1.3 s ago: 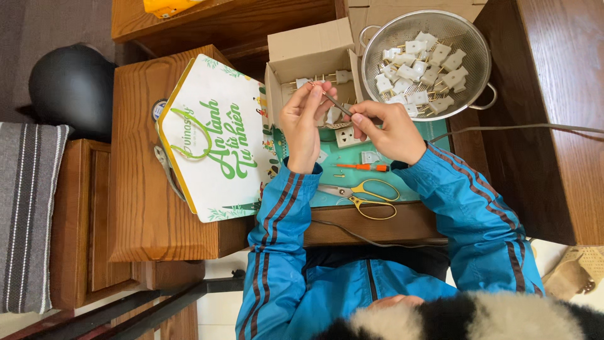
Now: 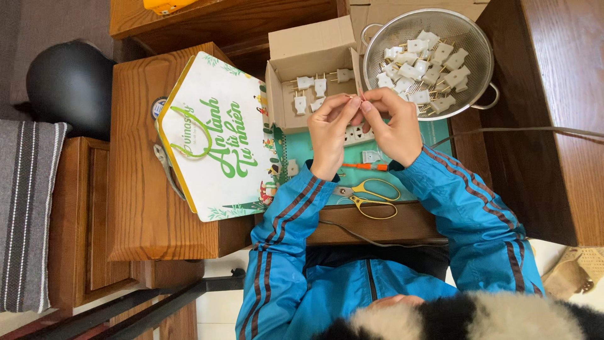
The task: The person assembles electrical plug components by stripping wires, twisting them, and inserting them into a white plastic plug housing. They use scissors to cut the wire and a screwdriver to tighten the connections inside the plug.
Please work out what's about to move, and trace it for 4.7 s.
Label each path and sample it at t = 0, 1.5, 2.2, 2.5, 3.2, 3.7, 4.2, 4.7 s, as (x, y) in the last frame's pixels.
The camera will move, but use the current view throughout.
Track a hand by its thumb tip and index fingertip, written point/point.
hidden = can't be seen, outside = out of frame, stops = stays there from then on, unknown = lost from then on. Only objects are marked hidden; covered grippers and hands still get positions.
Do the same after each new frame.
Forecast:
dark electrical cord with stripped end: (362, 102) (364, 109) (354, 104) (352, 103) (368, 111) (365, 109) (370, 115) (372, 116)
yellow-handled scissors: (357, 195) (357, 195) (354, 194) (369, 200) (168, 252) (146, 230) (145, 198) (147, 196)
left hand: (357, 101)/(355, 98) (362, 108)/(362, 104) (337, 90)/(338, 86) (335, 90)/(337, 86) (348, 90)/(348, 84) (354, 93)/(354, 87) (359, 97)/(360, 91) (360, 97)/(361, 90)
right hand: (367, 104)/(358, 104) (358, 99)/(358, 100) (371, 204)/(372, 192) (393, 209)/(391, 196) (197, 256)/(195, 244) (164, 238)/(162, 237) (150, 208)/(157, 209) (120, 240)/(134, 222)

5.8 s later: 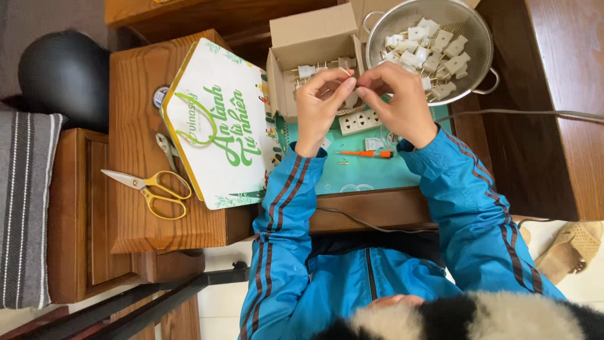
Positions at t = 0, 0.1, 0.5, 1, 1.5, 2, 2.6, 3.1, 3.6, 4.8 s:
dark electrical cord with stripped end: (360, 85) (361, 85) (367, 77) (397, 56) (396, 58) (391, 60) (360, 107) (372, 78) (370, 83) (386, 98)
orange screwdriver: (366, 154) (366, 154) (366, 154) (366, 154) (366, 154) (366, 154) (366, 154) (366, 154) (366, 154) (361, 135)
small brass plug pin: (343, 163) (343, 163) (343, 163) (343, 163) (334, 155) (324, 145) (313, 115) (312, 114) (323, 89) (291, 70)
left hand: (354, 81)/(352, 76) (354, 84)/(352, 81) (346, 85)/(350, 78) (348, 153)/(345, 143) (348, 164)/(347, 158) (334, 144)/(335, 139) (314, 115)/(313, 110) (318, 115)/(316, 110) (325, 93)/(336, 77) (289, 77)/(282, 58)
right hand: (357, 89)/(361, 86) (360, 89)/(360, 87) (365, 80)/(366, 81) (393, 59)/(394, 58) (390, 63)/(393, 62) (387, 65)/(389, 64) (361, 112)/(360, 106) (370, 82)/(373, 73) (368, 92)/(372, 78) (366, 138)/(367, 134)

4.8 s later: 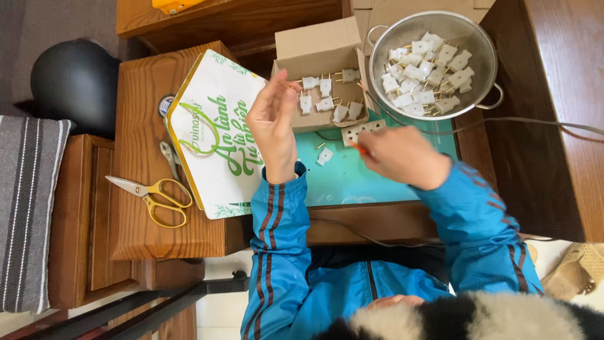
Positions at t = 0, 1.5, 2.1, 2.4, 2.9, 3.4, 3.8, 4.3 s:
orange screwdriver: (362, 149) (385, 96) (387, 92) (392, 90) (390, 95) (389, 93) (396, 92) (392, 94)
small brass plug pin: (293, 85) (335, 86) (337, 83) (337, 82) (335, 87) (340, 85) (328, 82) (337, 87)
left hand: (291, 92)/(285, 73) (334, 92)/(332, 79) (334, 91)/(334, 80) (335, 94)/(334, 81) (336, 95)/(334, 81) (343, 98)/(338, 85) (327, 91)/(325, 76) (336, 94)/(335, 81)
right hand: (368, 152)/(368, 148) (387, 92)/(384, 90) (393, 95)/(392, 85) (395, 94)/(399, 86) (395, 96)/(397, 89) (391, 95)/(392, 90) (403, 94)/(404, 85) (396, 95)/(397, 88)

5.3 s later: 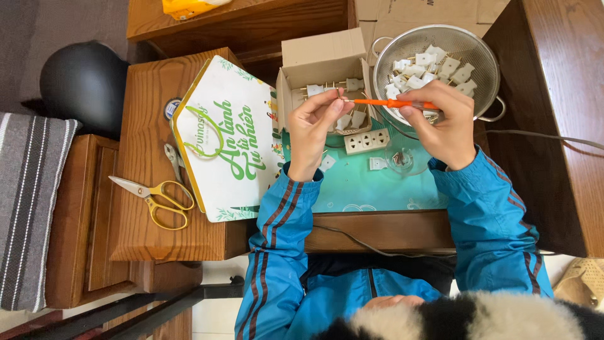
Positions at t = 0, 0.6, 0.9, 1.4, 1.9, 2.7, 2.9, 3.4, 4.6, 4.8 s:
left hand: (341, 103)/(340, 90) (339, 103)/(341, 90) (342, 103)/(341, 91) (344, 106)/(341, 95) (348, 106)/(344, 94) (342, 105)/(337, 95) (348, 108)/(344, 97) (351, 111)/(347, 99) (349, 109)/(345, 98) (346, 106)/(341, 96)
right hand: (400, 101)/(398, 95) (398, 106)/(396, 99) (400, 105)/(397, 97) (395, 109)/(395, 101) (412, 105)/(397, 104) (397, 105)/(401, 102) (416, 97)/(407, 103) (421, 98)/(419, 91) (412, 105)/(412, 99) (406, 108)/(407, 103)

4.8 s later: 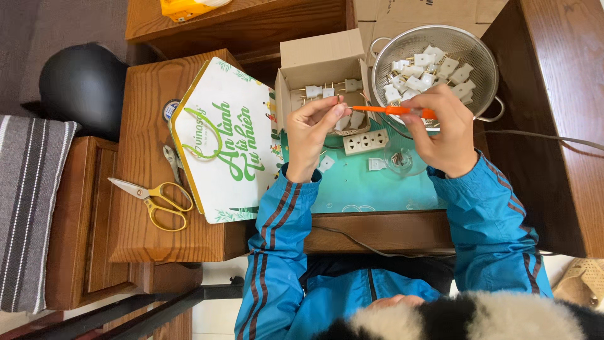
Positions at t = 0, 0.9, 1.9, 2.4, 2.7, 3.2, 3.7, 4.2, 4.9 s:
right hand: (404, 109)/(405, 104) (414, 101)/(410, 101) (402, 107)/(403, 103) (403, 109)/(412, 95) (416, 102)/(412, 94) (414, 102)/(410, 95) (408, 105)/(413, 94) (407, 108)/(416, 94) (413, 106)/(417, 92)

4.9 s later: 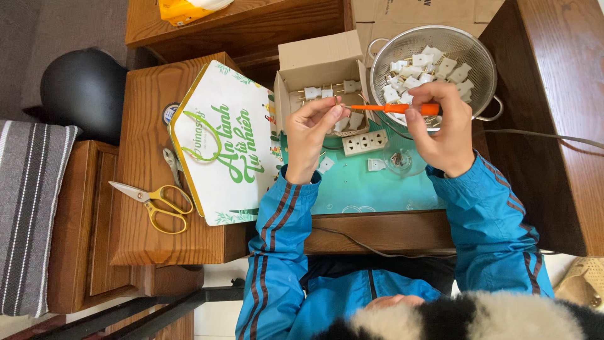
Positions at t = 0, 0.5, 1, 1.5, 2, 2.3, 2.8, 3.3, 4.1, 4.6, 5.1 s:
dark electrical cord with stripped end: (388, 125) (388, 125) (388, 125) (388, 125) (388, 125) (388, 125) (388, 125) (388, 125) (388, 125) (388, 125) (373, 107)
orange screwdriver: (393, 108) (395, 106) (397, 106) (397, 100) (362, 136) (349, 164) (355, 181) (351, 186) stops
small brass plug pin: (340, 102) (343, 103) (342, 105) (333, 95) (307, 95) (310, 101) (314, 105) (335, 105) (328, 101) (307, 96) (326, 102)
left hand: (341, 109)/(338, 98) (345, 109)/(342, 96) (346, 111)/(342, 100) (335, 106)/(331, 91) (310, 103)/(313, 95) (313, 109)/(318, 98) (317, 114)/(321, 103) (339, 114)/(341, 102) (337, 108)/(341, 99) (313, 100)/(316, 92) (335, 108)/(337, 100)
right hand: (411, 105)/(414, 92) (422, 98)/(415, 92) (419, 99)/(419, 88) (424, 98)/(420, 92) (372, 142)/(365, 137) (356, 169)/(355, 167) (363, 186)/(366, 177) (360, 189)/(353, 174) (357, 194)/(346, 177) (402, 110)/(403, 107) (369, 107)/(370, 99)

